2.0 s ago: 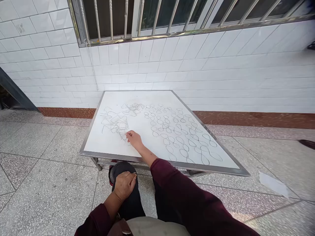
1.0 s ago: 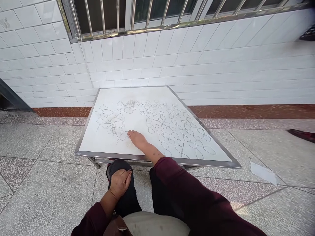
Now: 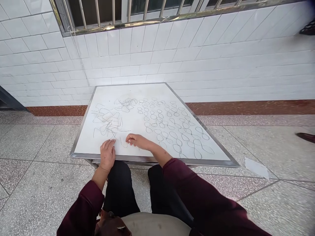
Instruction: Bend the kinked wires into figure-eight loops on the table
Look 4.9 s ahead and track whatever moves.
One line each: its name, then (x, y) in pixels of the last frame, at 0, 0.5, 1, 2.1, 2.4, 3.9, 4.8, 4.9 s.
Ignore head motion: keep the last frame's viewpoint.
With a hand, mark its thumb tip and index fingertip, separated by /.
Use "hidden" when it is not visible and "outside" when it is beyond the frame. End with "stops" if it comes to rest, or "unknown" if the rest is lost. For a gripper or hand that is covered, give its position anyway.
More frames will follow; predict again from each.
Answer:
thin metal wire: (124, 142) (125, 167) (138, 184) (146, 197) (145, 196) (140, 204) (143, 207) (145, 209)
left hand: (113, 147)/(116, 140) (119, 164)/(123, 158) (137, 189)/(142, 187) (150, 214)/(150, 204) (150, 212)/(137, 175) (139, 203)/(139, 187) (140, 200)/(151, 186) (142, 201)/(156, 189)
right hand: (129, 141)/(126, 143) (134, 163)/(130, 169) (145, 181)/(138, 177) (151, 193)/(149, 195) (150, 193)/(148, 192) (139, 204)/(140, 208) (145, 201)/(146, 202) (145, 200)/(146, 201)

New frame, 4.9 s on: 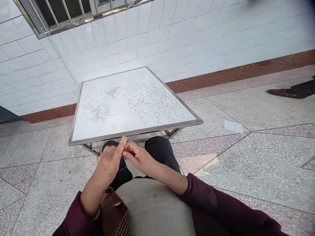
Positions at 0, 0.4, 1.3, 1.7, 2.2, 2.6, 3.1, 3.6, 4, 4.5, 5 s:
thin metal wire: (123, 156) (124, 156) (126, 151) (124, 153) (124, 151) (127, 148) (125, 155) stops
left hand: (121, 153)/(125, 139) (125, 152)/(126, 133) (126, 149)/(110, 131) (124, 151)/(111, 134) (115, 150)/(110, 138) (121, 157)/(116, 143) (123, 159)/(117, 140) (126, 162)/(122, 142) (127, 160)/(124, 142) (126, 159)/(122, 143) (125, 156)/(118, 142)
right hand: (124, 152)/(125, 153) (125, 149)/(124, 150) (129, 144)/(130, 148) (125, 149)/(127, 151) (128, 143)/(129, 146) (130, 140)/(131, 143) (126, 148)/(127, 152) (126, 155)/(128, 160) (128, 154)/(128, 159) (127, 153)/(128, 158) (125, 153)/(127, 156)

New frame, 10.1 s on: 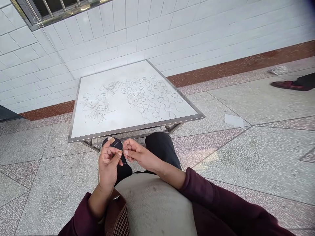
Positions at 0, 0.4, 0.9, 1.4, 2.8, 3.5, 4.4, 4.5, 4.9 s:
thin metal wire: (121, 150) (120, 150) (119, 149) (123, 146) (126, 162) (126, 163) (125, 165) (125, 165) (125, 162)
left hand: (120, 150)/(113, 140) (119, 150)/(112, 139) (117, 147)/(109, 138) (120, 148)/(113, 137) (125, 152)/(119, 140) (121, 152)/(116, 138) (122, 154)/(118, 140) (121, 153)/(116, 139) (124, 160)/(120, 143)
right hand: (124, 150)/(125, 148) (124, 152)/(124, 149) (124, 151)/(123, 150) (126, 145)/(126, 146) (126, 147)/(124, 150) (125, 151)/(122, 153) (126, 153)/(123, 154) (125, 151)/(124, 154) (128, 148)/(128, 152)

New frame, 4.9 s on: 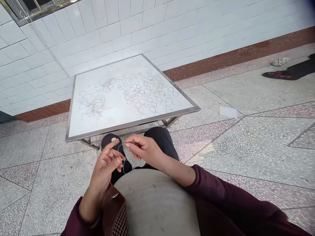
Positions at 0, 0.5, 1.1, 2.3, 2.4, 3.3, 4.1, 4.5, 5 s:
thin metal wire: (123, 158) (124, 156) (121, 152) (129, 158) (130, 158) (132, 165) (126, 167) (126, 162) (129, 160)
left hand: (122, 156)/(118, 140) (126, 157)/(119, 141) (120, 151)/(114, 141) (128, 154)/(117, 136) (129, 154)/(118, 136) (132, 166)/(126, 142) (126, 166)/(124, 142) (126, 163)/(125, 143) (130, 160)/(124, 142)
right hand: (125, 144)/(126, 148) (126, 145)/(126, 147) (124, 144)/(127, 146) (134, 150)/(121, 148) (133, 152)/(121, 149) (141, 164)/(125, 162) (128, 157)/(124, 161) (129, 154)/(126, 158) (130, 150)/(128, 151)

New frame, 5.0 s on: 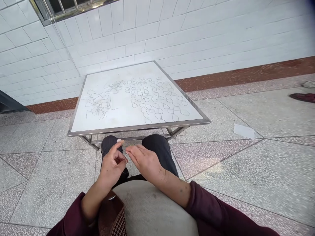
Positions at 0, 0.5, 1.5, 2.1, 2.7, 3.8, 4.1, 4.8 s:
thin metal wire: (126, 161) (127, 160) (129, 120) (130, 100) (130, 101) (129, 103) stops
left hand: (127, 160)/(123, 142) (128, 157)/(123, 141) (132, 119)/(124, 107) (131, 97)/(127, 92) (131, 98)/(127, 94) (129, 100)/(124, 95) (126, 101)/(120, 96) (125, 100)/(122, 97)
right hand: (128, 151)/(127, 152) (131, 148)/(130, 153) (134, 115)/(130, 115) (130, 97)/(128, 94) (131, 98)/(129, 97) (130, 101)/(129, 102) stops

